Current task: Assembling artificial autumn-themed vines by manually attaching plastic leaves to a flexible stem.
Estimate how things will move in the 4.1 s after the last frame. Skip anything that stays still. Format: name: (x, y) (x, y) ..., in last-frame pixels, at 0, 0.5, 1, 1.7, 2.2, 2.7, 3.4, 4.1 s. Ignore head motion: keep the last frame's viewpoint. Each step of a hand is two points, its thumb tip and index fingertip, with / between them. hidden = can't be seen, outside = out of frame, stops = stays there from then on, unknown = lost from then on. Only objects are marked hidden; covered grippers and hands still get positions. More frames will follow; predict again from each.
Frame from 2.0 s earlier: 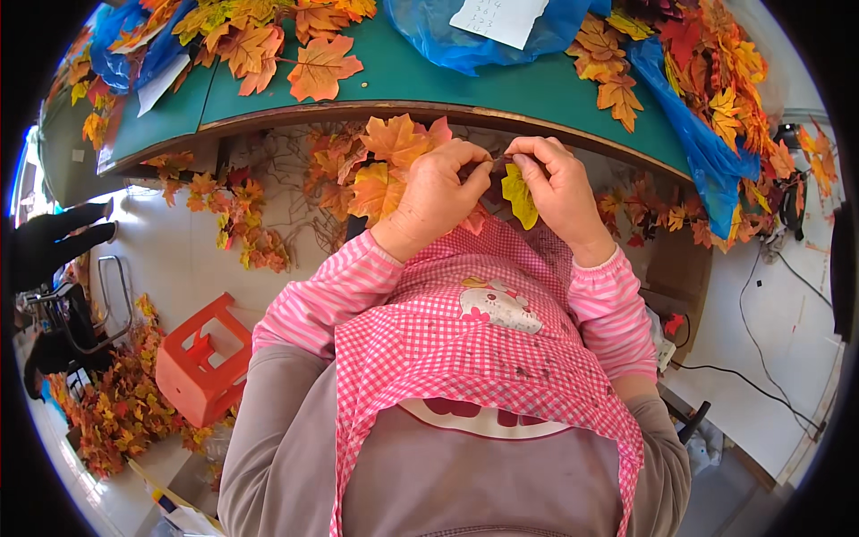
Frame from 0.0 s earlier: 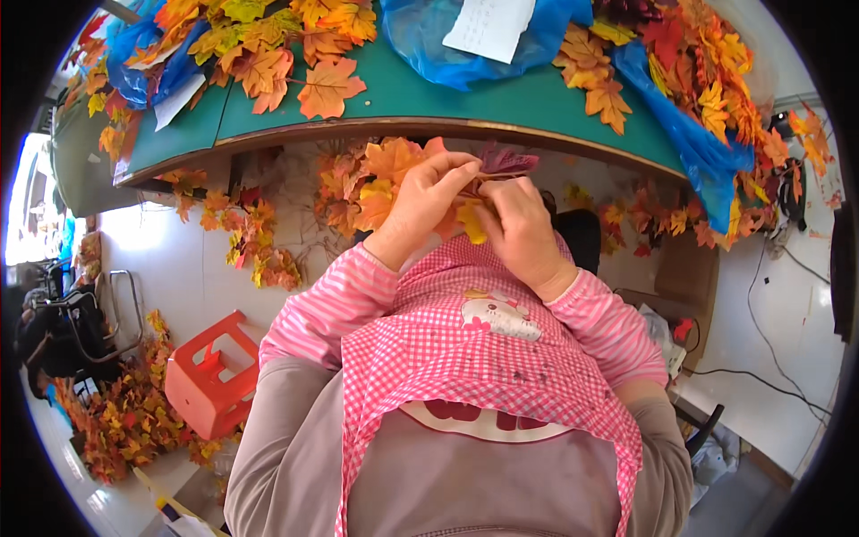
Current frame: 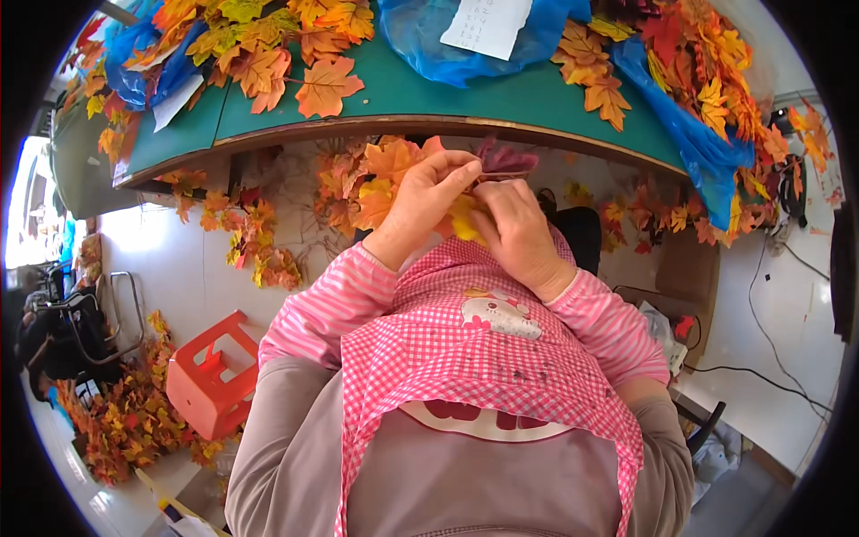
artificial autumn leaf vine: (396, 175) (389, 178) (387, 185) (380, 199) (339, 190) (375, 183) (377, 185) (378, 191)
yellow-green maple leaf: (464, 217) (504, 211) (508, 208) (494, 214) (420, 236) (476, 248) (473, 245) (478, 249)
left hand: (472, 174)/(474, 165) (461, 184)/(460, 162) (496, 181)/(502, 164) (496, 187)/(493, 178) (441, 187)/(435, 183) (491, 217)/(490, 210) (482, 219)/(481, 212) (492, 220)/(491, 213)
right hand: (478, 211)/(479, 188) (522, 195)/(517, 181) (530, 191)/(526, 181) (515, 195)/(514, 182) (509, 191)/(502, 179) (676, 96)/(675, 95) (688, 56)/(690, 46) unknown

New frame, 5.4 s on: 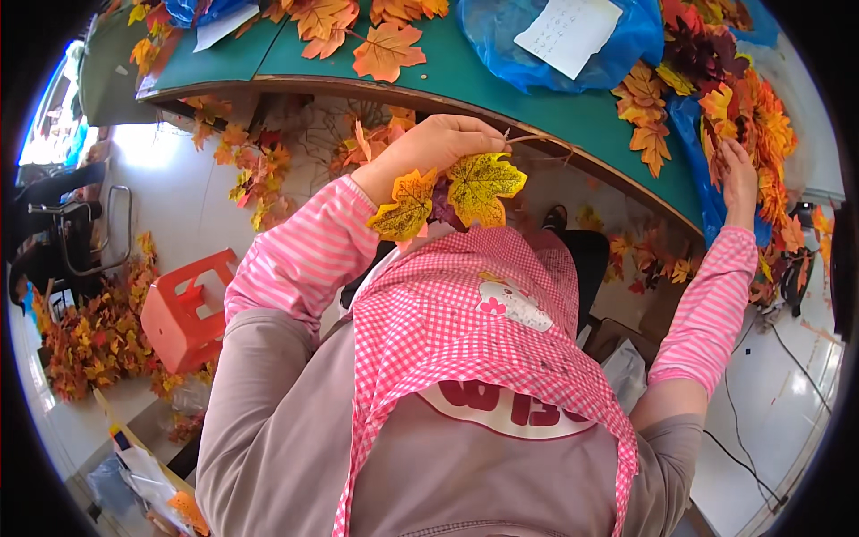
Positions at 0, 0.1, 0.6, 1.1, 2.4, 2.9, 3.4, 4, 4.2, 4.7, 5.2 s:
artificial autumn leaf vine: (403, 195) (391, 165) (400, 165) (402, 165) (407, 174) (409, 173) (399, 172) (387, 171) (384, 169) (400, 172) (391, 171)
yellow-green maple leaf: (483, 188) (482, 194) (498, 241) (510, 232) (501, 244) (500, 249) (486, 234) hidden hidden hidden hidden
speckled orange maple leaf: hidden hidden (764, 173) (561, 232) (551, 228) (545, 231) (558, 207) (506, 250) (498, 236) (492, 235) (484, 243)
left hand: (500, 141)/(503, 145) (498, 151)/(501, 153) (512, 219)/(514, 212) (519, 214)/(528, 205) (523, 203)/(523, 195) (519, 206)/(521, 200) (507, 183)/(510, 186) (525, 209)/(528, 196) (522, 194)/(524, 191) (520, 195)/(521, 190) (508, 206)/(509, 200)
right hand: (726, 139)/(724, 134) (752, 145)/(754, 140) (763, 143)/(760, 140) (551, 198)/(556, 189) (553, 200)/(548, 194) (542, 205)/(543, 201) (520, 230)/(523, 193) (551, 209)/(553, 205) (543, 194)/(546, 188) (682, 122)/(679, 121) (724, 86)/(724, 88)

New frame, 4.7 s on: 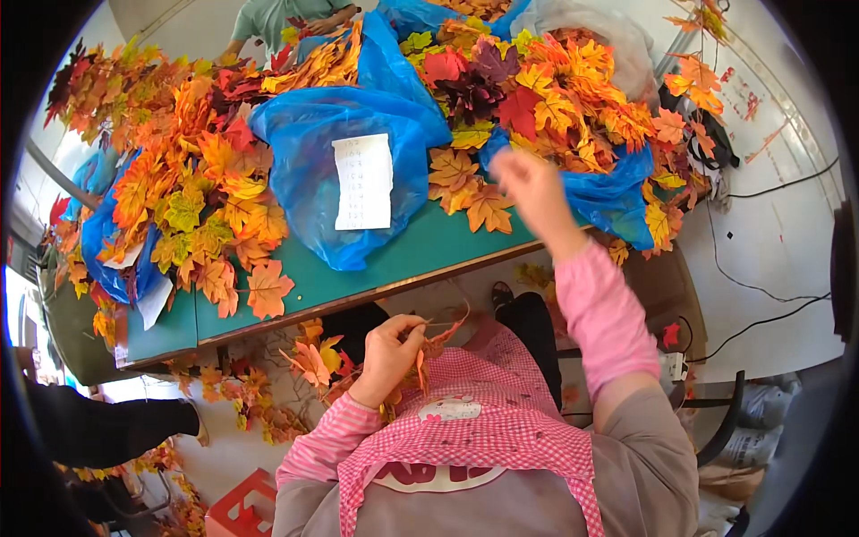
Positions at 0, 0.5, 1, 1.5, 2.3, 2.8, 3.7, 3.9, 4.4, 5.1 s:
artificial autumn leaf vine: (329, 365) (325, 366) (322, 370) (316, 364) (318, 365) (317, 365) (315, 375) (316, 372) (321, 367) (366, 353)
speckled orange maple leaf: (421, 369) (422, 377) (426, 373) (415, 357) (419, 362) (415, 366) (392, 316) (398, 307) (411, 307) (385, 346)
red maple leaf: (518, 110) (517, 117) (532, 183) (456, 331) (458, 340) (444, 352) (417, 382) (418, 376) (421, 370) (379, 266)
left hand: (422, 327)/(422, 322) (421, 339)/(420, 333) (420, 334)/(419, 328) (406, 315)/(405, 308) (408, 319)/(408, 312) (398, 319)/(398, 311) (396, 342)/(394, 322) (409, 338)/(409, 324) (415, 329)/(413, 305) (348, 288)/(364, 279)
right hand: (497, 169)/(497, 167) (522, 87)/(525, 87) (522, 129)/(523, 131) (431, 300)/(424, 296) (427, 308)/(422, 303) (419, 318)/(410, 307) (432, 309)/(423, 309) (439, 306)/(429, 301) (449, 295)/(439, 292) (460, 275)/(449, 267)

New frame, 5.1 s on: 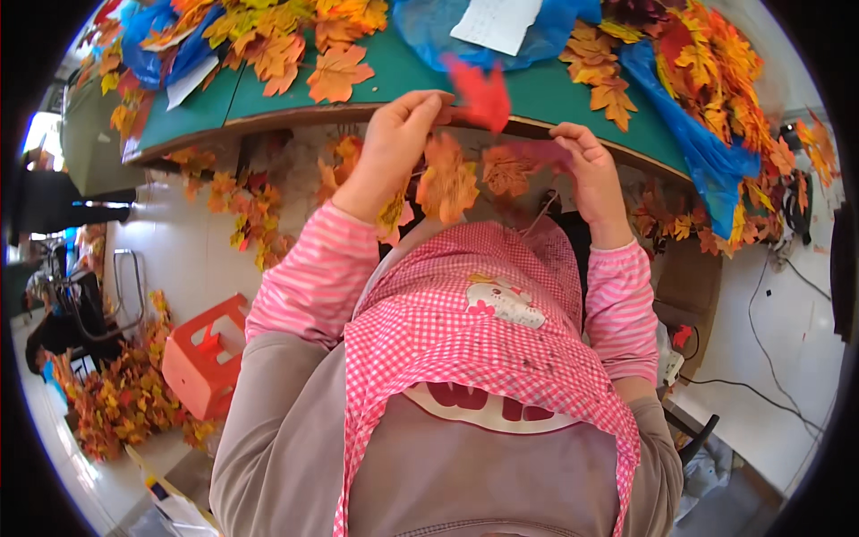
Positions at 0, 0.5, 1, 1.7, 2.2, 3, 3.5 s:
artificial autumn leaf vine: (423, 181) (403, 196) (409, 194) (397, 186) (383, 180) (378, 194) (383, 184)
yellow-green maple leaf: hidden (448, 194) (456, 188) (438, 188) (414, 182) (416, 186) (426, 186)
speckled orange maple leaf: (447, 181) (436, 136) (448, 130) (423, 138) (418, 136) hidden hidden
red maple leaf: (479, 93) (497, 84) (501, 77) (496, 93) (505, 103) (521, 194) (536, 210)
left hand: (436, 100)/(455, 100) (393, 118)/(409, 122) (380, 196)/(393, 173) (542, 240)/(554, 228) (514, 169)/(515, 143) (505, 167)/(504, 160) (510, 187)/(510, 182)
right hand: (558, 143)/(550, 130) (558, 134)/(550, 120) (567, 129)/(560, 119) (546, 151)/(539, 131) (539, 156)/(536, 138) (530, 170)/(525, 165) (612, 80)/(620, 73)

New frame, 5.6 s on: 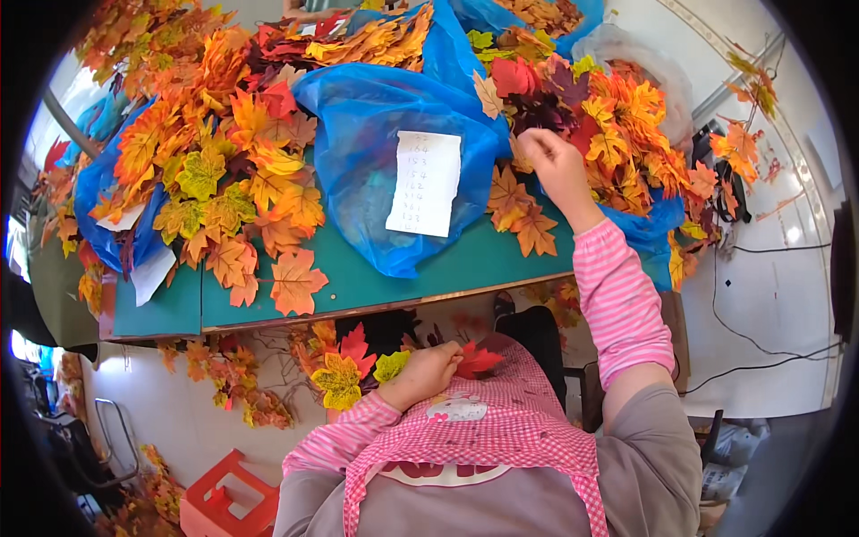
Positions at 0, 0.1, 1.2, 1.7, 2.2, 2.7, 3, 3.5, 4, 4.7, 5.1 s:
yellow-green maple leaf: (392, 365) (390, 366) (383, 372) (377, 367) (385, 371) (383, 368) (384, 368) hidden hidden (373, 370) (380, 372)
red maple leaf: (476, 360) (477, 361) hidden (469, 355) (466, 364) (465, 365) (464, 365) (466, 367) (456, 327) (465, 335) (473, 322)
pale peach maple leaf: (487, 94) (488, 94) (474, 389) (497, 340) (483, 349) (480, 347) (479, 347) (472, 358) (458, 366) (477, 349) (481, 339)
golden orange maple leaf: (521, 154) (522, 154) (442, 325) hidden hidden hidden hidden hidden hidden hidden hidden
left hand: (458, 360)/(457, 354) (459, 359)/(457, 354) (456, 360)/(457, 352) (449, 345)/(451, 339) (451, 341)/(453, 335) (451, 341)/(451, 338) (450, 343)/(451, 339) (452, 341)/(451, 343) (443, 332)/(451, 335) (451, 353)/(451, 346) (459, 352)/(460, 334)
right hand: (521, 144)/(523, 138) (525, 129)/(526, 128) (465, 368)/(471, 362) (497, 316)/(492, 314) (478, 326)/(470, 324) (478, 327)/(472, 322) (477, 328)/(470, 324) (470, 339)/(468, 335) (458, 353)/(453, 342) (499, 310)/(478, 316) (497, 324)/(484, 306)

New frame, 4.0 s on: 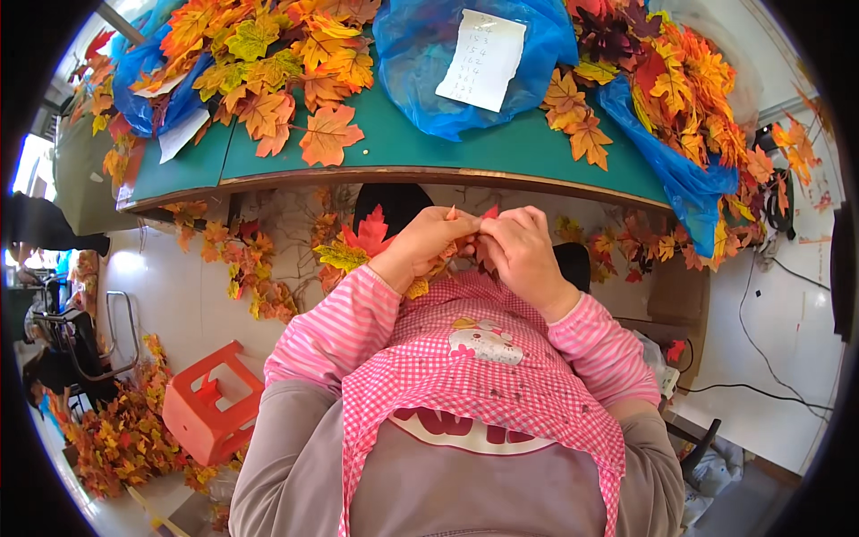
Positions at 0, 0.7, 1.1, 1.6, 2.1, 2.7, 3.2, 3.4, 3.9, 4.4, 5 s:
artificial autumn leaf vine: (362, 246) (369, 243) (371, 239) (375, 233) (387, 228) (399, 224) (396, 224) (396, 225) (398, 226) (396, 220) (380, 221)
yellow-green maple leaf: hidden (391, 237) (398, 241) (402, 233) (390, 236) hidden hidden hidden hidden (357, 231) (356, 233)
red maple leaf: (490, 215) (498, 220) (509, 208) (516, 203) (510, 246) hidden hidden hidden hidden hidden (465, 204)
pale peach maple leaf: (483, 255) (508, 239) (514, 230) hidden hidden hidden hidden hidden hidden hidden hidden
salmon orange maple leaf: hidden hidden hidden hidden hidden hidden hidden (712, 113) (682, 145) (696, 149) (598, 138)
left hand: (474, 219)/(482, 226) (479, 238)/(480, 231) (488, 238)/(493, 220) (501, 225)/(508, 211) (507, 229)/(504, 223) (486, 241)/(486, 242) (488, 245)/(487, 245) (485, 247)/(484, 246) (489, 253)/(488, 250) (498, 252)/(497, 250) (493, 228)/(494, 225)
right hand: (486, 241)/(484, 226) (540, 197)/(516, 204) (535, 218)/(524, 194) (554, 220)/(545, 209) (528, 233)/(529, 226) (670, 150)/(669, 143) (693, 138)/(695, 127) (721, 119)/(723, 114) (700, 135)/(707, 133) (713, 132)/(713, 135) (622, 159)/(626, 157)

